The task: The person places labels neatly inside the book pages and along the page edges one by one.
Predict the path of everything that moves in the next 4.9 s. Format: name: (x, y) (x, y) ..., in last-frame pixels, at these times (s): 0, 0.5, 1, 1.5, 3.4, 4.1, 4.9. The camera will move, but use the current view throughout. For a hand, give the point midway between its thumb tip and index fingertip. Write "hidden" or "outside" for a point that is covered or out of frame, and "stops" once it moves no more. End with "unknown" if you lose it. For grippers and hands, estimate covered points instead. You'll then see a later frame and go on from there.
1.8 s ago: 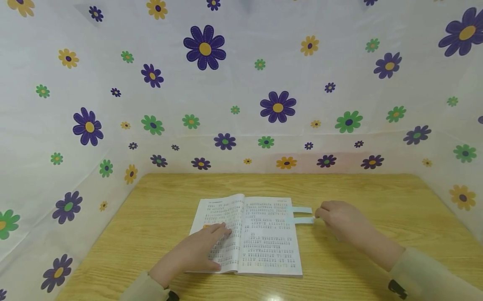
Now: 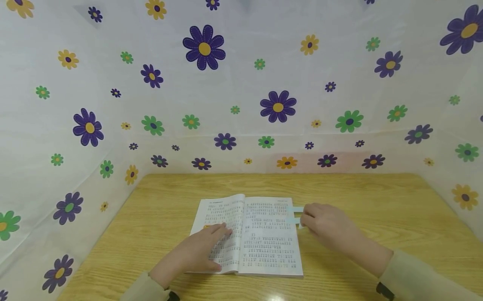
right hand: (294, 219) (288, 222) (287, 224) (285, 224) (285, 231) stops

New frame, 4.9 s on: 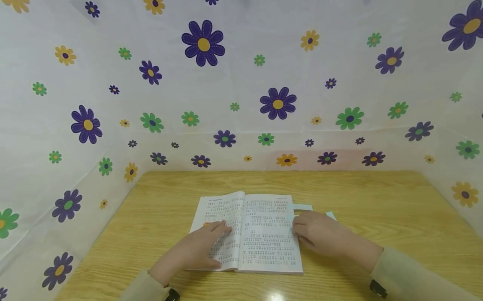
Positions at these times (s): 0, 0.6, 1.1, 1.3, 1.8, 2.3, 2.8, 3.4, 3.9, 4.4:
light blue sticky label: (291, 229) hidden hidden hidden hidden (293, 230) (295, 232) (299, 233) (303, 233) (305, 233)
right hand: (285, 230) (283, 228) (283, 226) (282, 225) (287, 229) (291, 232) (294, 232) (299, 234) (305, 233) (311, 231)

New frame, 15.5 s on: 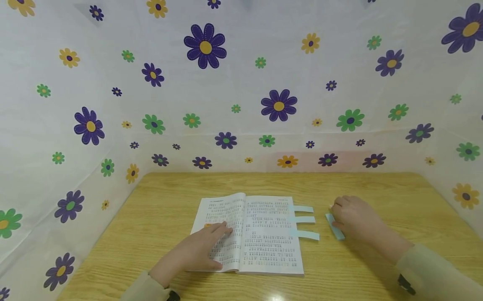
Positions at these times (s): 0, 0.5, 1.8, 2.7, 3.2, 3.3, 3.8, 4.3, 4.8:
right hand: (321, 215) (320, 213) (320, 212) (320, 214) (317, 215) (318, 216) (316, 216) (314, 216) (310, 217)

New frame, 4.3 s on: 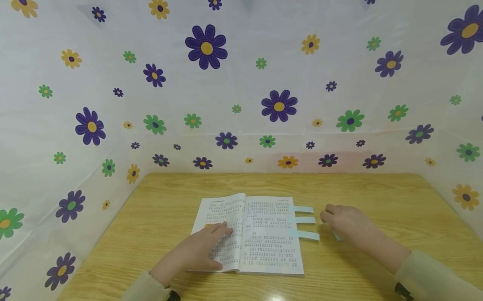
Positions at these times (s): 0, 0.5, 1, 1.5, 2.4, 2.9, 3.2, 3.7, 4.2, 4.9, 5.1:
light blue sticky label: (336, 234) (327, 232) (319, 229) (310, 227) (305, 233) (302, 236) (299, 237) (295, 240) stops
right hand: (315, 217) (310, 218) (306, 221) (302, 222) (299, 232) (297, 234) (295, 235) (290, 236) (292, 240) (292, 244) (292, 245)

